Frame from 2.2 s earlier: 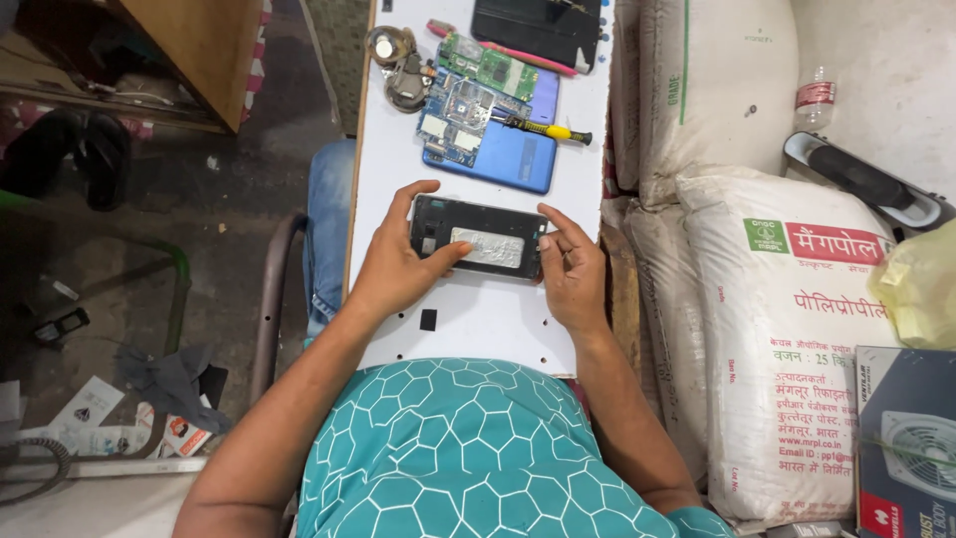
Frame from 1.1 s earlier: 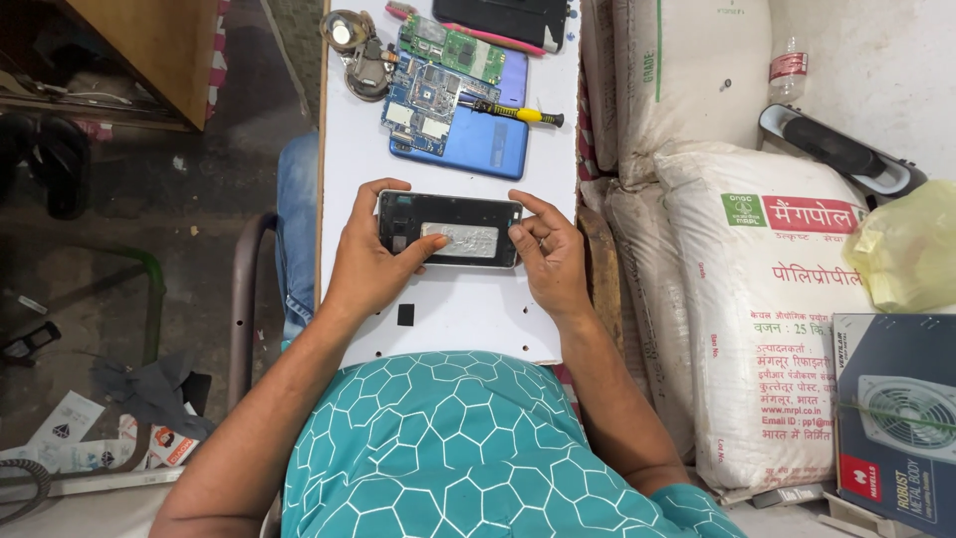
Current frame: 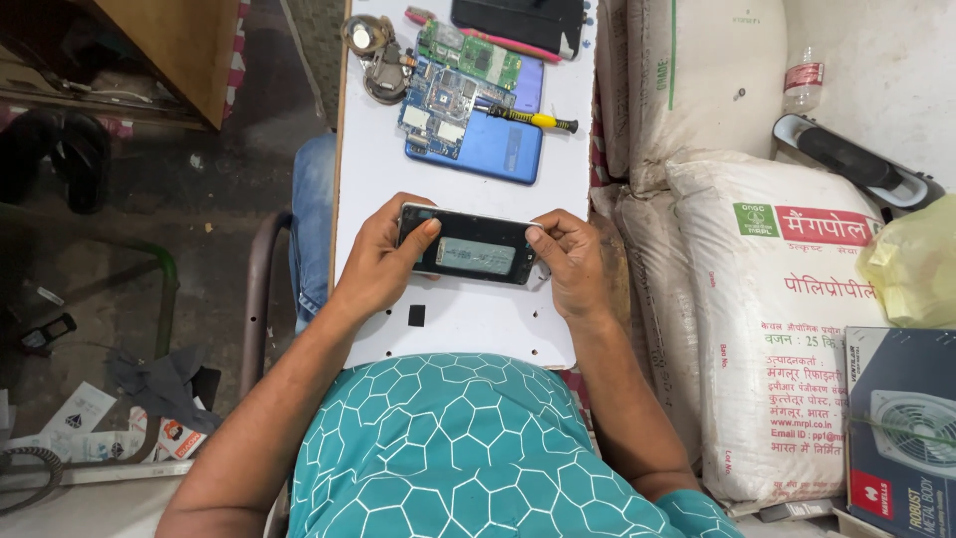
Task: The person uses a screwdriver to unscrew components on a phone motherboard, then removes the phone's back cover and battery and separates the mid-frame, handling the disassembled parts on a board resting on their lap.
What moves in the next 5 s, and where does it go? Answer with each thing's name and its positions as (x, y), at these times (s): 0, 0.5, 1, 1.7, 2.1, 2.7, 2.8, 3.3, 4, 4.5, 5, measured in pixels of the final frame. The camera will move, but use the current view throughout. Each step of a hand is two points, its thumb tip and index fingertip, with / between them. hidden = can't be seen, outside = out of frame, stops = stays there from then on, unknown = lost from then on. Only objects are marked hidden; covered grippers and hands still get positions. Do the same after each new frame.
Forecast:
black phone body with silver label: (466, 245) (464, 238) (467, 233) (484, 227) (487, 268) (483, 248) (481, 246) (481, 244) (482, 248) stops
left hand: (433, 226)/(438, 224) (420, 212)/(439, 213) (413, 205)/(438, 193) (481, 223)/(488, 199) (493, 262)/(506, 230) (451, 287)/(471, 200) (454, 282)/(468, 199) (457, 283)/(467, 195) (447, 289)/(449, 178) stops
right hand: (530, 234)/(529, 239) (524, 221)/(513, 219) (494, 262)/(513, 205) (498, 268)/(515, 214) (488, 302)/(505, 220) (484, 284)/(486, 241) (482, 283)/(483, 246) (492, 282)/(496, 252) (493, 297)/(504, 211) (492, 298)/(487, 215) (491, 300)/(486, 215)

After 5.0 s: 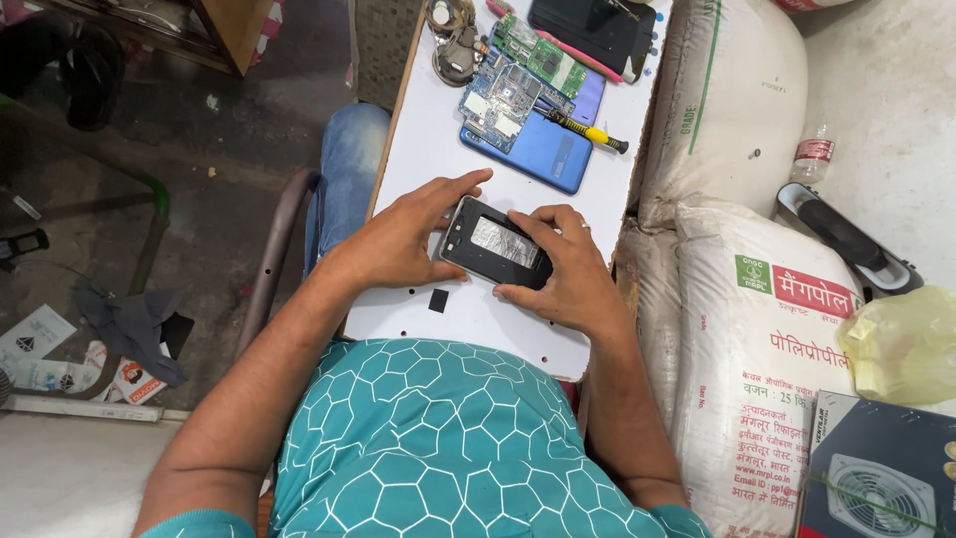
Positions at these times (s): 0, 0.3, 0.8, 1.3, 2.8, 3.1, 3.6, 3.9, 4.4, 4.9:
black phone body with silver label: (496, 247) (492, 244) (486, 246) (482, 243) (478, 247) (475, 244) (473, 244) (475, 243) (491, 238) (511, 229)
left hand: (461, 286)/(491, 168) (463, 283)/(490, 168) (461, 283)/(494, 180) (473, 234)/(482, 180) (459, 225)/(466, 198) (457, 220)/(465, 193) (456, 226)/(466, 194) (456, 223)/(469, 192) (469, 225)/(480, 173) (482, 207)/(480, 192)
right hand: (499, 300)/(512, 216) (491, 297)/(508, 214) (476, 295)/(506, 224) (468, 294)/(496, 237) (462, 297)/(473, 244) (453, 301)/(462, 240) (455, 297)/(461, 235) (457, 298)/(466, 236) (482, 283)/(489, 230) (517, 279)/(557, 210)

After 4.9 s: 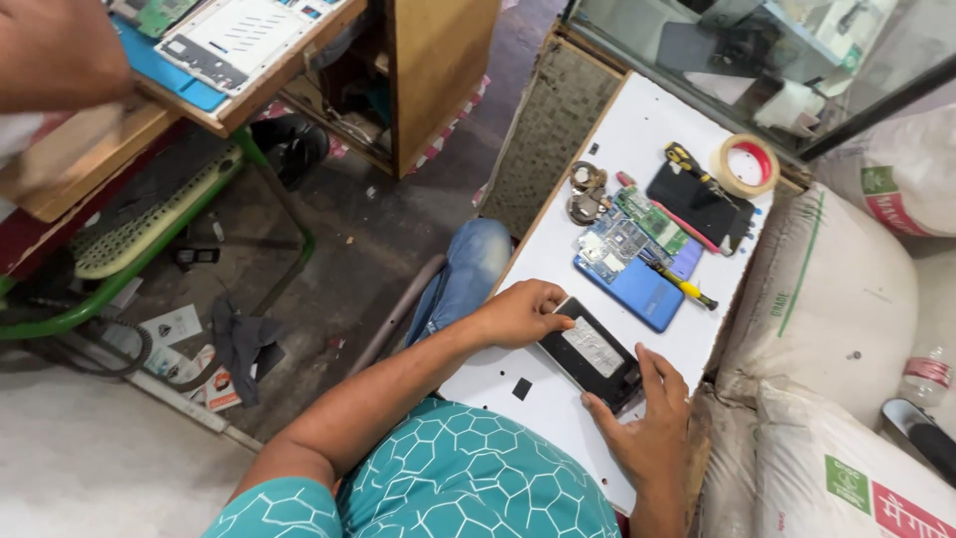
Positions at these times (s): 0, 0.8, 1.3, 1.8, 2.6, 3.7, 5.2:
black phone body with silver label: (590, 353) (580, 351) (583, 354) (574, 357) stops
left hand: (568, 325)/(568, 313) (554, 313)/(562, 309) (554, 311)/(566, 301) (537, 325)/(569, 302) (557, 335)/(551, 303) (556, 338)/(552, 301) (561, 343)/(558, 302)
right hand: (585, 401)/(638, 347) (579, 409)/(631, 359) (587, 411)/(633, 367) (578, 419)/(623, 369) (564, 421)/(611, 367) (561, 413)/(608, 359) (566, 412)/(613, 360)

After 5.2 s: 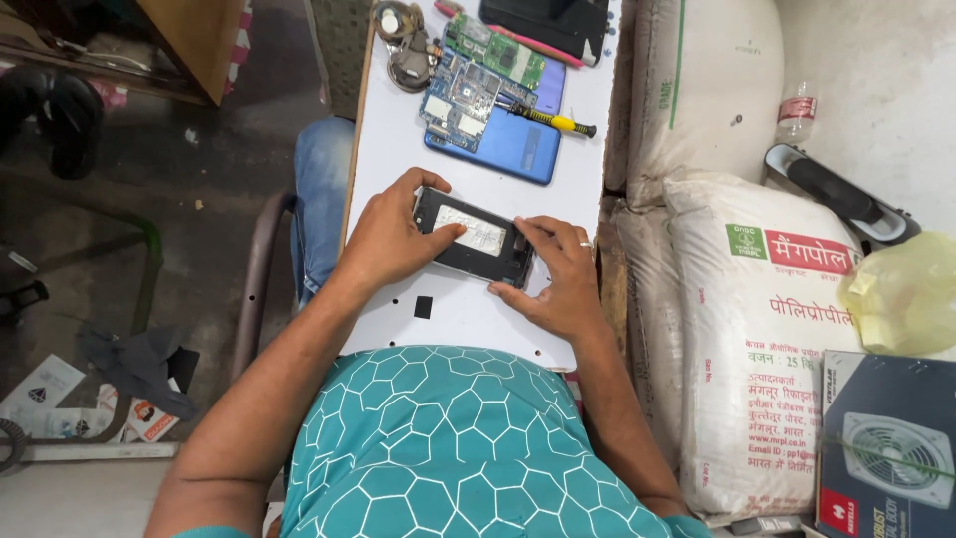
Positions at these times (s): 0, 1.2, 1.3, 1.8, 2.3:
left hand: (459, 232)/(440, 189) (420, 224)/(449, 179) (414, 227)/(448, 177) (424, 217)/(450, 175) (433, 244)/(446, 154)

